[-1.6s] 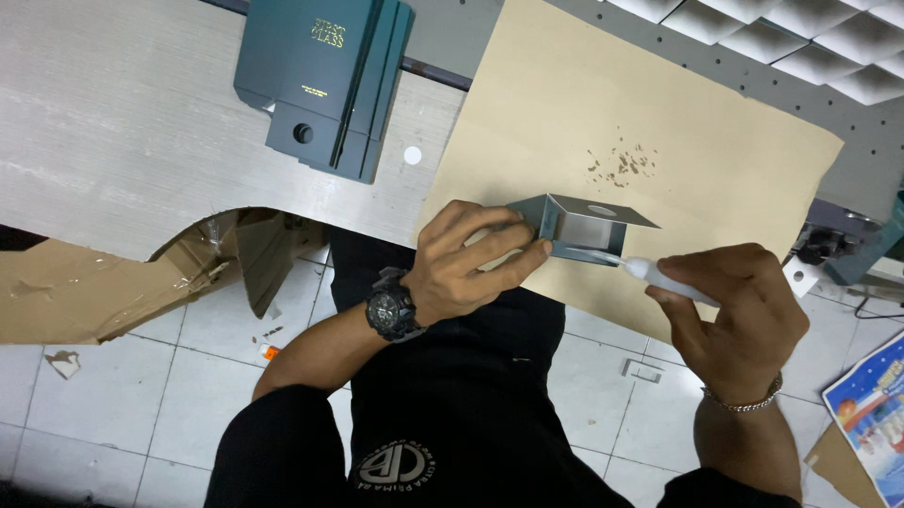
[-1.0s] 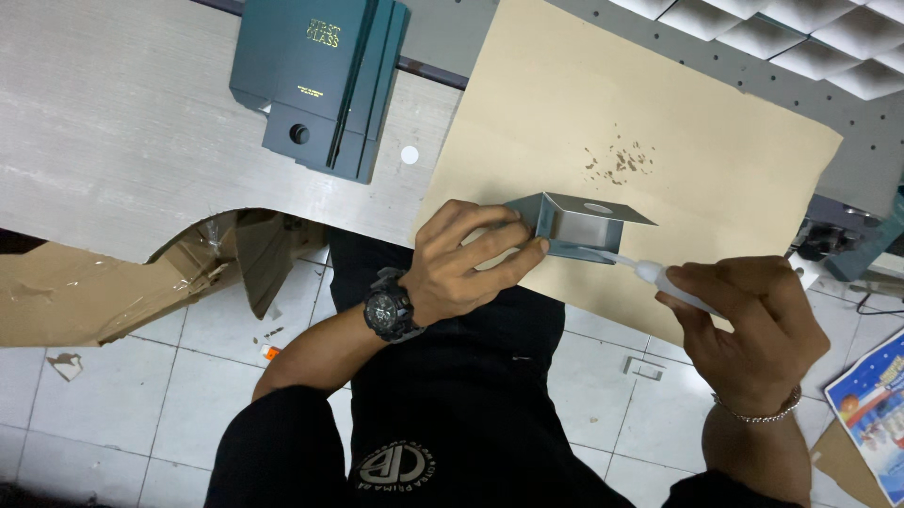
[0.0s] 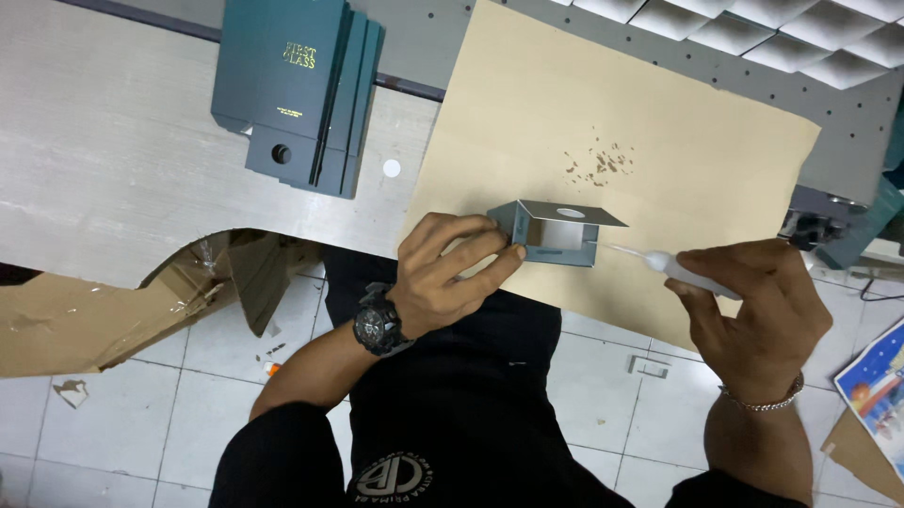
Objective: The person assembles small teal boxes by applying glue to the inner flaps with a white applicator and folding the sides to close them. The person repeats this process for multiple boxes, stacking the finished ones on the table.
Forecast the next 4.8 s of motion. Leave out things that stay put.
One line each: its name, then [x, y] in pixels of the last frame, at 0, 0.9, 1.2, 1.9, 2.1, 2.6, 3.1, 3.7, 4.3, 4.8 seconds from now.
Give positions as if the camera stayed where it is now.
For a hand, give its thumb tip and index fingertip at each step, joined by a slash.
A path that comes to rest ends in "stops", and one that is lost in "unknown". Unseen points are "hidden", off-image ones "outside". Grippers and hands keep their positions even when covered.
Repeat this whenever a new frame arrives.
white glue applicator bottle: [688, 272] [647, 240] [638, 238] stops
left hand: [510, 242]/[521, 255] [516, 248]/[526, 253] [514, 243]/[524, 251] [510, 252]/[522, 250] [514, 255]/[519, 248] [519, 258]/[512, 240] [522, 251]/[528, 248] [522, 247]/[534, 247] [519, 270]/[538, 259] [516, 275]/[543, 256]
right hand: [672, 266]/[693, 261] [635, 240]/[649, 227] [659, 207]/[658, 170] [577, 255]/[561, 233] [568, 255]/[552, 243] [562, 250]/[549, 246] [569, 248]/[553, 246] [565, 253]/[570, 246] [560, 265]/[566, 255] [556, 263]/[564, 252]

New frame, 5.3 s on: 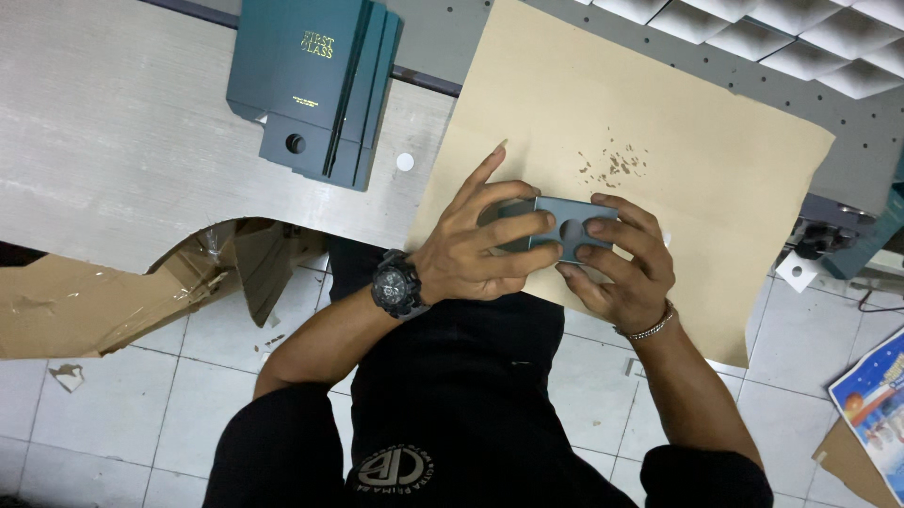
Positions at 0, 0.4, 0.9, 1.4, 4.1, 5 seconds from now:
teal cardboard box: [558, 230] [557, 229] [554, 232] [491, 193] outside hidden
teal cardboard box: [299, 71] [299, 71] [299, 71] [299, 71] [305, 50] [502, 225]
left hand: [534, 270]/[562, 260] [550, 261]/[563, 256] [546, 259]/[557, 253] [441, 202]/[426, 180] [367, 67]/[250, 9] [474, 237]/[479, 225]
right hand: [561, 264]/[577, 254] [561, 263]/[582, 251] [589, 280]/[640, 218] [544, 257]/[577, 206] outside [523, 200]/[542, 154]

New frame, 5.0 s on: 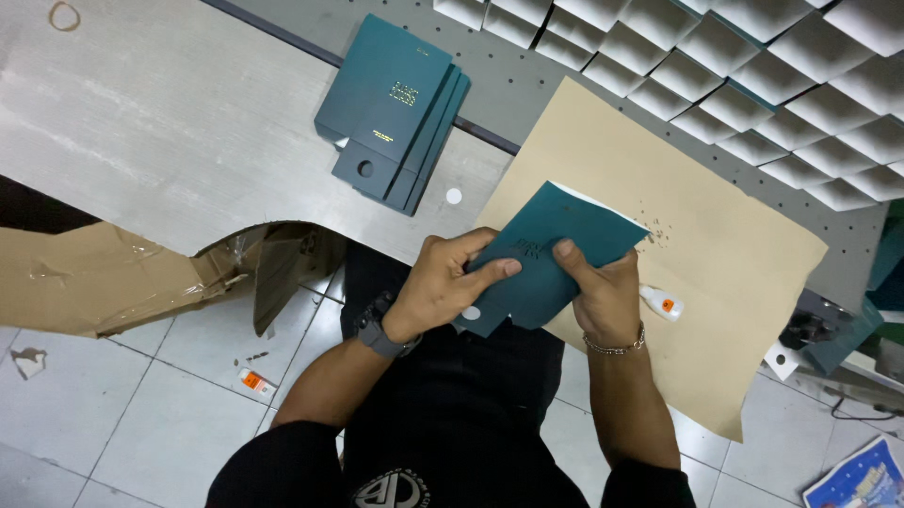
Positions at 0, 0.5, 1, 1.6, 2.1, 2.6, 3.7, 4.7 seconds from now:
white glue applicator bottle: [661, 302] [661, 302] [661, 302] [661, 302] [661, 302] [661, 302] [661, 302] [704, 340]
teal cardboard box: [548, 257] [550, 275] [598, 266] [597, 269] stops
left hand: [520, 265]/[525, 255] [552, 294]/[563, 233] [579, 316]/[593, 209] [569, 300]/[580, 284] [568, 297]/[576, 295] [561, 293]/[572, 290] stops
right hand: [558, 243]/[577, 208] [587, 223]/[536, 223] [592, 310]/[628, 284] [600, 314]/[610, 303] [603, 314]/[598, 296] [601, 315]/[617, 299] [706, 296]/[700, 256] [684, 345]/[701, 326]

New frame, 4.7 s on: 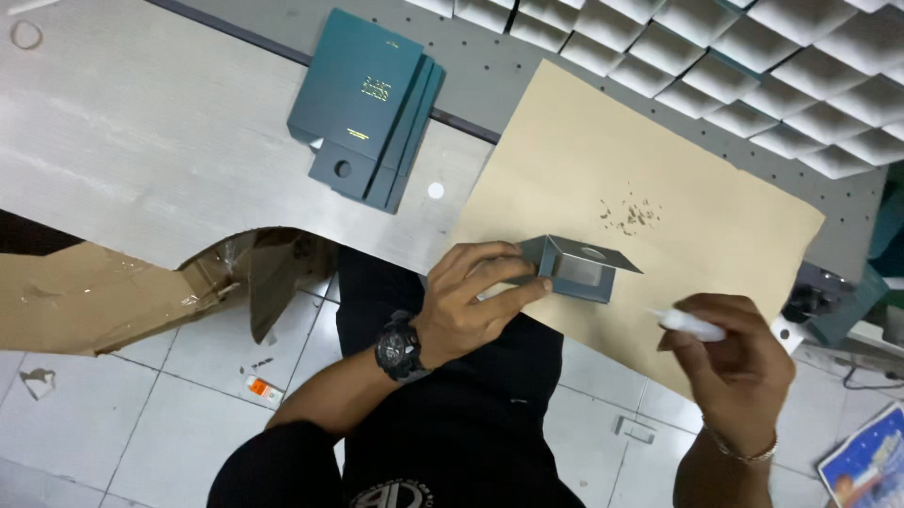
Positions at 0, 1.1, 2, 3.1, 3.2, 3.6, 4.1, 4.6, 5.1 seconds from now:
white glue applicator bottle: [692, 326] [636, 302] [639, 291] [660, 330] [663, 331] [651, 329] [687, 341] [688, 317] [725, 310]
right hand: [673, 333]/[689, 312] [626, 296]/[637, 293] [628, 282]/[640, 278] [649, 319]/[662, 322] [652, 322]/[667, 325] [645, 316]/[655, 323] [678, 326]/[694, 332] [684, 302]/[696, 309] [709, 305]/[718, 300]

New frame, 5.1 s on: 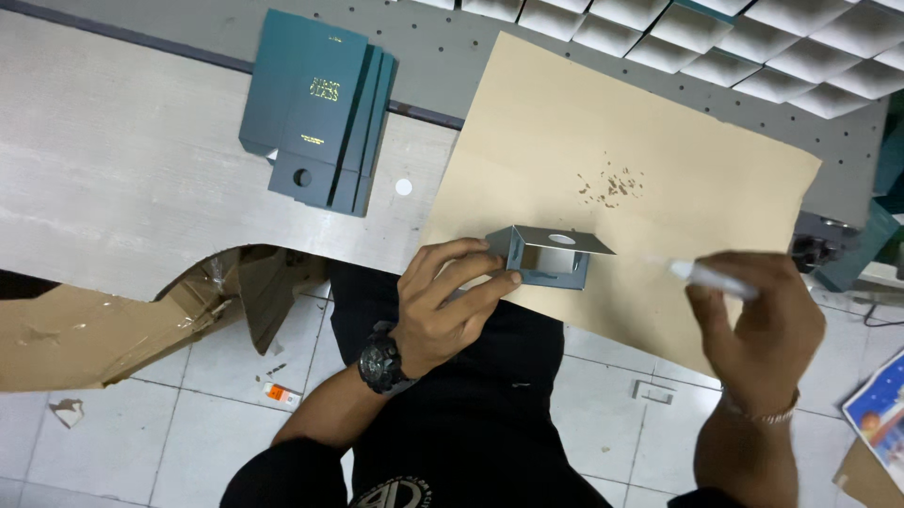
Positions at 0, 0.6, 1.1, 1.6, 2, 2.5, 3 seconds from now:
white glue applicator bottle: [712, 279] [638, 251] hidden hidden hidden hidden hidden
left hand: [507, 271]/[515, 278] [508, 270]/[518, 276] [509, 279]/[517, 272] [512, 278]/[512, 268] [510, 281]/[506, 260] [515, 277]/[521, 261] [521, 272]/[528, 268]
right hand: [694, 276]/[704, 269] [660, 231]/[650, 194] [586, 270]/[559, 244] [560, 277]/[543, 270] [560, 273]/[542, 273] [566, 269]/[547, 270] [568, 268]/[547, 270]

